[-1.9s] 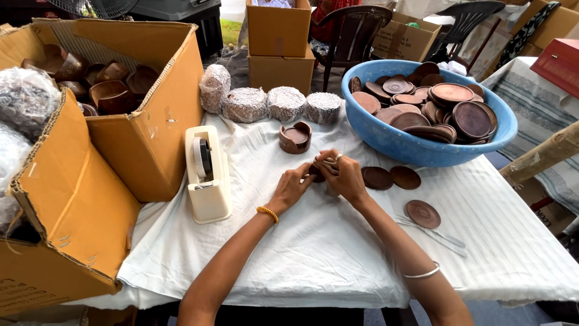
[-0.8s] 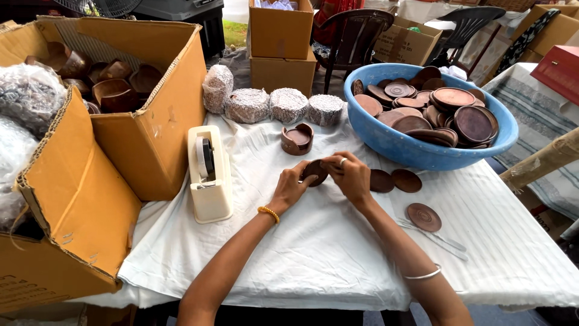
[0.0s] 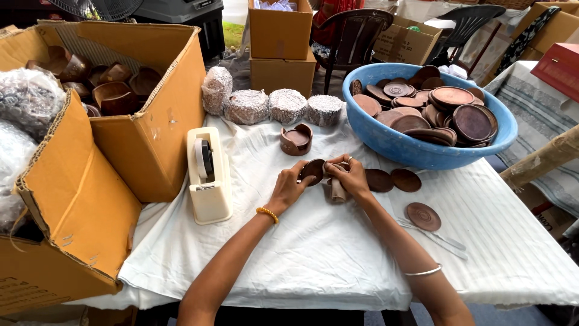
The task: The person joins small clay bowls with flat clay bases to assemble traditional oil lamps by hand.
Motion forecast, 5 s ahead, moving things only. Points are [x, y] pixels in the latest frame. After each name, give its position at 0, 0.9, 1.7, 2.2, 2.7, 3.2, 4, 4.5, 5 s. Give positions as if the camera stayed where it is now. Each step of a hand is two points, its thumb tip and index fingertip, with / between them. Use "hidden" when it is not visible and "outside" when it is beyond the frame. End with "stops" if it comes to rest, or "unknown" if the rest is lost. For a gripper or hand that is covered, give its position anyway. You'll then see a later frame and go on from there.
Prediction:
small brownish rubbing cloth: [337, 186] [334, 173] [335, 178] [336, 180] [334, 179] [319, 169] [331, 190] [312, 170] [315, 173]
left hand: [314, 177]/[310, 164] [314, 177]/[310, 164] [318, 180]/[312, 171] [317, 180]/[313, 169] [316, 180]/[315, 167] [317, 179]/[314, 167] [309, 173]/[305, 163] [301, 160]/[310, 160] [299, 159]/[311, 162]
right hand: [328, 165]/[330, 164] [320, 167]/[324, 161] [320, 170]/[321, 163] [320, 166]/[325, 161] [318, 166]/[322, 162] [322, 168]/[320, 162] [318, 176]/[324, 173] [315, 172]/[311, 163] [315, 175]/[314, 168]

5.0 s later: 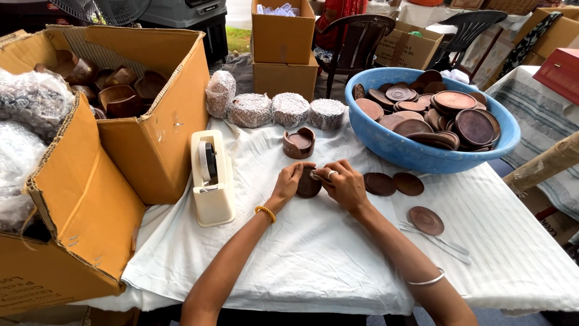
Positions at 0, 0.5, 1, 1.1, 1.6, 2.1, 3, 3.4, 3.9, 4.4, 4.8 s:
round dark brown disc: [308, 182] [301, 174] [310, 182] [312, 186] hidden hidden [301, 174] [293, 174] [296, 167] [312, 162] [309, 175]
small brownish rubbing cloth: [318, 177] [323, 173] [320, 185] [320, 193] [299, 191] [307, 184] [306, 177] [303, 173] [324, 168] [287, 155] [305, 149]
left hand: [302, 162]/[314, 166] [288, 156]/[302, 158] [295, 157]/[315, 153] [318, 169]/[312, 159] [282, 154]/[322, 154] [303, 161]/[338, 171] [297, 158]/[311, 177] [286, 157]/[297, 178] [303, 168]/[297, 160] [284, 152]/[307, 157] [312, 162]/[317, 160]
right hand: [319, 179]/[317, 172] [314, 175]/[315, 168] [315, 178]/[318, 167] [318, 189]/[317, 174] [298, 196]/[291, 171] [308, 185]/[304, 172] [300, 175]/[305, 146] [303, 167]/[300, 142] [323, 163]/[318, 144] [299, 181]/[284, 156] [308, 171]/[305, 148]

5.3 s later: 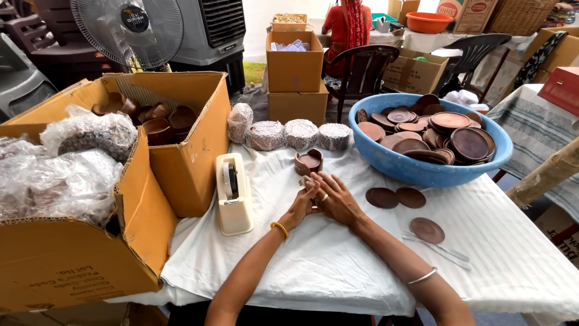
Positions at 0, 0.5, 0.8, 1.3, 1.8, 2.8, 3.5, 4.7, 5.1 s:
round dark brown disc: [314, 199] [316, 188] [316, 200] [306, 162] stops
round dark brown disc: [384, 197] [384, 197] [384, 197] [384, 197] [384, 197] [384, 197] [385, 195] [321, 190] [323, 190]
small brownish rubbing cloth: [306, 182] [298, 187] [312, 179] [333, 183] [331, 183] hidden [331, 186] [329, 183] [327, 180]
left hand: [316, 184]/[324, 187] [308, 183]/[319, 185] [324, 197]/[323, 193] [306, 171]/[313, 160] [307, 164]/[311, 152] [350, 173]/[352, 161] [389, 204]/[381, 194] [321, 197]/[318, 177] [320, 197]/[318, 177]
right hand: [314, 201]/[307, 181] [312, 202]/[305, 181] [318, 193]/[314, 175] [332, 186]/[335, 179] [332, 189]/[334, 176] [340, 189]/[345, 184] [331, 191]/[332, 181] [331, 194]/[324, 180] [330, 193]/[325, 181]

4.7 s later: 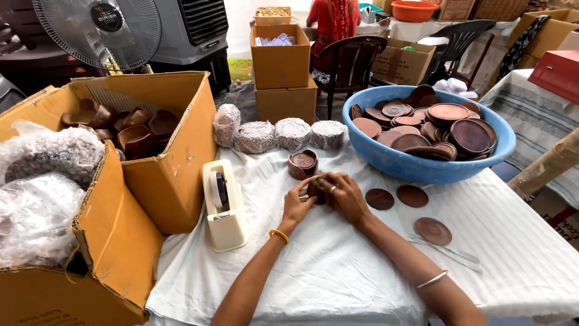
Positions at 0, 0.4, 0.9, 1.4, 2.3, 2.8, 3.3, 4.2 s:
small brownish rubbing cloth: [324, 184] [321, 180] [317, 184] [312, 188] [313, 188] [326, 193] [330, 190] [312, 183]
left hand: [315, 198]/[311, 178] [315, 198]/[312, 177] [314, 198]/[312, 178] [313, 197]/[314, 179] [314, 200]/[315, 180] [315, 199]/[314, 180] [316, 199]/[314, 182] [316, 200]/[314, 195]
right hand: [326, 195]/[318, 180] [325, 194]/[320, 181] [327, 189]/[322, 174] [319, 199]/[312, 192] [319, 200]/[313, 188] [327, 193]/[323, 182] [327, 189]/[326, 179] [318, 201]/[313, 184]

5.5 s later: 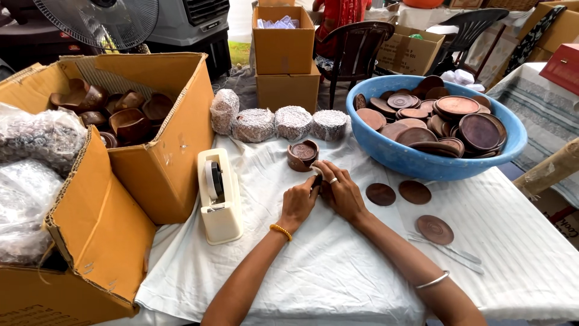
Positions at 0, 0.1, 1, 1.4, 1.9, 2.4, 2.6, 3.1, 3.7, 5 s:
round dark brown disc: [317, 182] [318, 180] [310, 186] [310, 187] [308, 190] [309, 186] [308, 184] [303, 188] [305, 190] [318, 183]
small brownish rubbing cloth: [318, 171] [324, 170] [311, 177] [310, 176] [308, 181] [317, 178] [315, 178] hidden hidden [324, 172]
left hand: [318, 187]/[315, 177] [318, 188]/[315, 176] [312, 185]/[309, 189] [310, 185]/[309, 181] [309, 188]/[306, 187] [313, 188]/[312, 177] [312, 186]/[307, 173] [306, 187]/[305, 184] [303, 190]/[305, 190] [318, 188]/[316, 183]
right hand: [322, 184]/[316, 162] [326, 183]/[321, 160] [325, 190]/[315, 168] [320, 191]/[311, 167] [322, 191]/[311, 169] [321, 191]/[319, 161] [321, 191]/[319, 163] [315, 195]/[301, 179] [315, 195]/[310, 171] [328, 182]/[323, 160]

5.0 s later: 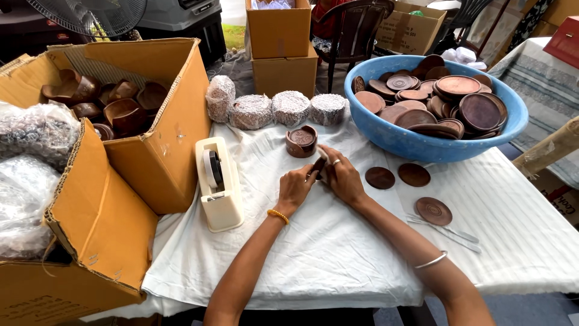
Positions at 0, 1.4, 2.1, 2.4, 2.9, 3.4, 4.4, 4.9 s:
round dark brown disc: [317, 168] hidden [318, 171] [319, 171] [320, 171] [314, 179] [317, 177] [318, 173]
small brownish rubbing cloth: [322, 156] hidden [321, 165] [301, 175] [324, 171] [307, 173] [312, 170] [326, 165]
left hand: [316, 172]/[314, 168] [310, 183]/[309, 175] [318, 177]/[314, 170] [312, 181]/[312, 168] [319, 177]/[315, 169] [314, 178]/[313, 175] [318, 178]/[313, 177] [321, 175]/[316, 169]
right hand: [326, 166]/[321, 144] [311, 186]/[300, 164] [325, 169]/[320, 149] [310, 187]/[301, 168] [329, 170]/[321, 152] [315, 180]/[305, 162] [320, 178]/[310, 160] [328, 163]/[324, 159]

